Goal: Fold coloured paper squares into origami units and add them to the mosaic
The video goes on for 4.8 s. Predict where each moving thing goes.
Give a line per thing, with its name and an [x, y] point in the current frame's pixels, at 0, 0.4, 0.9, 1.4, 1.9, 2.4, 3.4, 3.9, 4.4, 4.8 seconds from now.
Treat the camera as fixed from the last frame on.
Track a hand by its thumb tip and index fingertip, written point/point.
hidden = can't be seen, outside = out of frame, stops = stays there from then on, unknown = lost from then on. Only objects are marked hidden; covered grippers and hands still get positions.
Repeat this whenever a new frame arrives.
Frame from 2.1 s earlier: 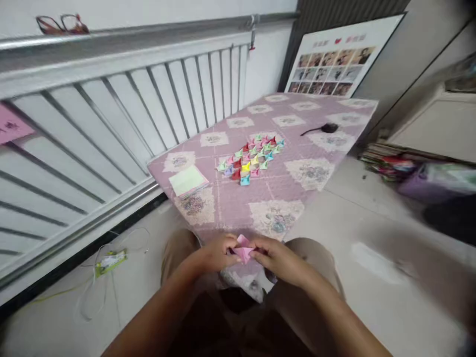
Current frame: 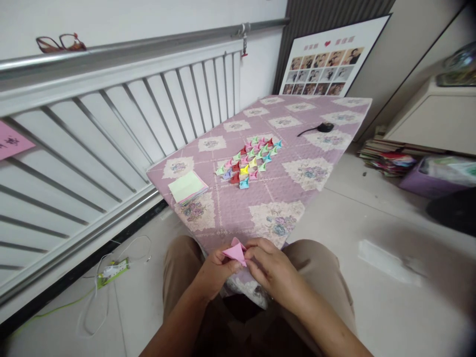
pink folded origami paper: [236, 252] [234, 251] [233, 249] [239, 260] [242, 256] [244, 252] [243, 265] [244, 255] [253, 256] [257, 256]
left hand: [244, 265]/[246, 252] [241, 262]/[243, 248] [241, 261]/[244, 248] [240, 273]/[249, 270] [241, 268]/[241, 267] [245, 265]/[237, 237] [241, 273]/[245, 264] [246, 268]/[249, 260] [242, 266]/[243, 264] [242, 265]/[245, 266]
right hand: [250, 260]/[246, 263] [246, 264]/[240, 258] [244, 262]/[244, 264] [246, 266]/[237, 263] [244, 261]/[248, 269] [247, 259]/[251, 266] [250, 277]/[241, 268] [248, 264]/[243, 264] [243, 262]/[243, 265] [245, 259]/[243, 261]

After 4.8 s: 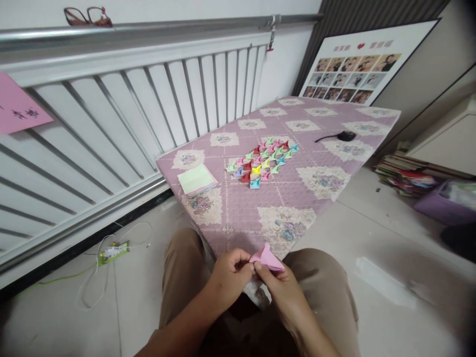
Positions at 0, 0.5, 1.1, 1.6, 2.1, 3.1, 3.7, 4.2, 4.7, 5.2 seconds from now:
pink folded origami paper: [267, 259] [263, 257] [256, 257] [261, 264] [259, 269] [257, 247] stops
left hand: [251, 266]/[254, 267] [248, 263]/[250, 270] [249, 260]/[248, 271] [242, 255]/[248, 254] [254, 270]/[247, 275] [251, 244]/[254, 239] [251, 244]/[252, 242] [251, 244]/[251, 246] [247, 252]/[252, 250] [248, 264]/[258, 255]
right hand: [256, 260]/[251, 261] [258, 261]/[254, 257] [265, 261]/[260, 263] [269, 259]/[267, 268] [266, 260]/[268, 254] [259, 234]/[259, 233] [263, 242]/[260, 237] [265, 245]/[264, 250] [267, 254]/[261, 251] [262, 246]/[266, 251]

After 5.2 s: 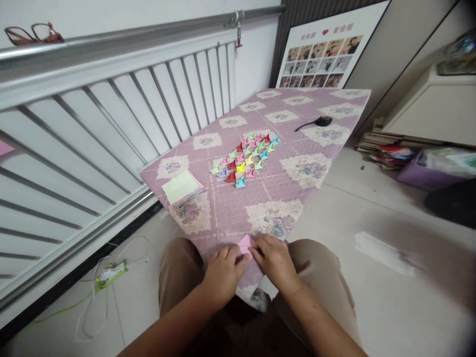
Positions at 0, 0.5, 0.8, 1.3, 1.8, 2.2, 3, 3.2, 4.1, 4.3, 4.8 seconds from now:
left hand: [240, 268]/[249, 256] [242, 248]/[240, 243] [242, 249]/[241, 243] [243, 251]/[242, 251] [243, 249]/[243, 253] [240, 260]/[242, 261] [237, 256]/[233, 260] [237, 255]/[233, 260] [240, 258]/[248, 252] [240, 257]/[247, 250] [227, 272]/[237, 258]
right hand: [251, 247]/[256, 250] [252, 248]/[254, 237] [254, 247]/[254, 236] [253, 248]/[252, 238] [253, 250]/[250, 249] [252, 258]/[250, 259] [250, 249]/[257, 257] [250, 249]/[257, 256] [256, 248]/[254, 249] [253, 259]/[246, 253] [251, 264]/[246, 255]

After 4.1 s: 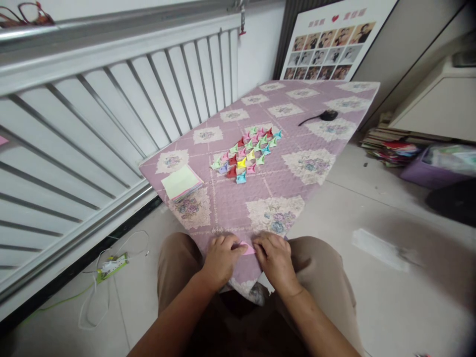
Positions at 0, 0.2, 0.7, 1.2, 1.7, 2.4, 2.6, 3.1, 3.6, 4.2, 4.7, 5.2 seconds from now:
left hand: [239, 253]/[247, 247] [239, 252]/[246, 246] [226, 267]/[236, 254] [228, 266]/[236, 253] [234, 256]/[238, 248] [239, 246]/[245, 244] [240, 244]/[245, 243] [239, 245]/[246, 244] [247, 252]/[252, 234] [248, 252]/[250, 235] [245, 248]/[247, 238] [247, 253]/[248, 236]
right hand: [256, 244]/[254, 244] [252, 255]/[245, 249] [250, 260]/[245, 250] [255, 254]/[254, 247] [247, 252]/[243, 245] [248, 248]/[246, 245] [248, 246]/[246, 244] [249, 243]/[247, 244] [255, 240]/[252, 242] [253, 241]/[253, 246] [253, 243]/[250, 244] [249, 245]/[248, 249]

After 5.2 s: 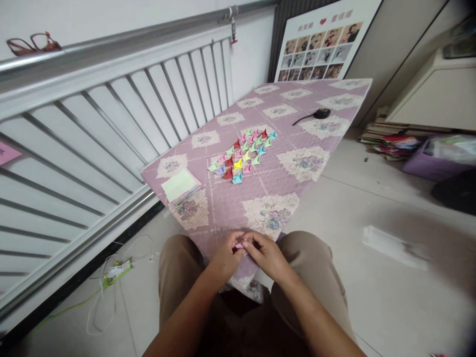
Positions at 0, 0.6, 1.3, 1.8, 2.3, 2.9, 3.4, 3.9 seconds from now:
left hand: [243, 249]/[244, 233] [244, 252]/[246, 234] [236, 244]/[238, 247] [235, 244]/[239, 243] [235, 243]/[238, 243] [235, 251]/[237, 251] [235, 258]/[242, 248] [235, 260]/[242, 249]
right hand: [244, 241]/[243, 245] [247, 238]/[251, 247] [244, 243]/[241, 238] [244, 243]/[241, 240] [244, 244]/[244, 246] [245, 247]/[243, 248] [254, 259]/[242, 248] [245, 244]/[248, 247]

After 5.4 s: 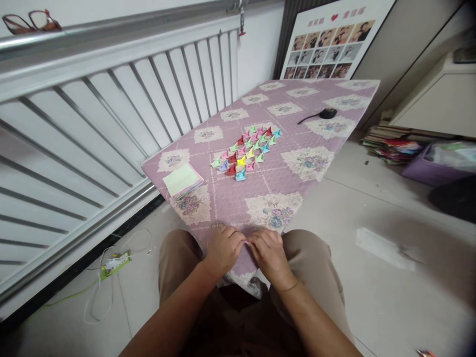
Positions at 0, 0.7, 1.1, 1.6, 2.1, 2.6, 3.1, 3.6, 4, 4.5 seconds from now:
pink folded origami paper: [245, 241] [242, 246] [241, 246] [241, 246] [240, 246] [244, 251] [243, 253] [248, 249] [249, 241] [250, 239]
left hand: [243, 239]/[244, 240] [238, 251]/[240, 254] [238, 248]/[236, 253] [238, 245]/[233, 250] [238, 241]/[232, 247] [237, 249]/[237, 251] [239, 253]/[240, 254] [238, 247]/[240, 251] [237, 241]/[239, 241] [236, 241]/[240, 236]
right hand: [249, 241]/[247, 241] [246, 250]/[245, 249] [246, 244]/[252, 250] [245, 242]/[253, 249] [245, 241]/[253, 247] [246, 251]/[248, 247] [249, 253]/[247, 252] [253, 249]/[252, 254] [259, 242]/[258, 244] [262, 240]/[259, 243]

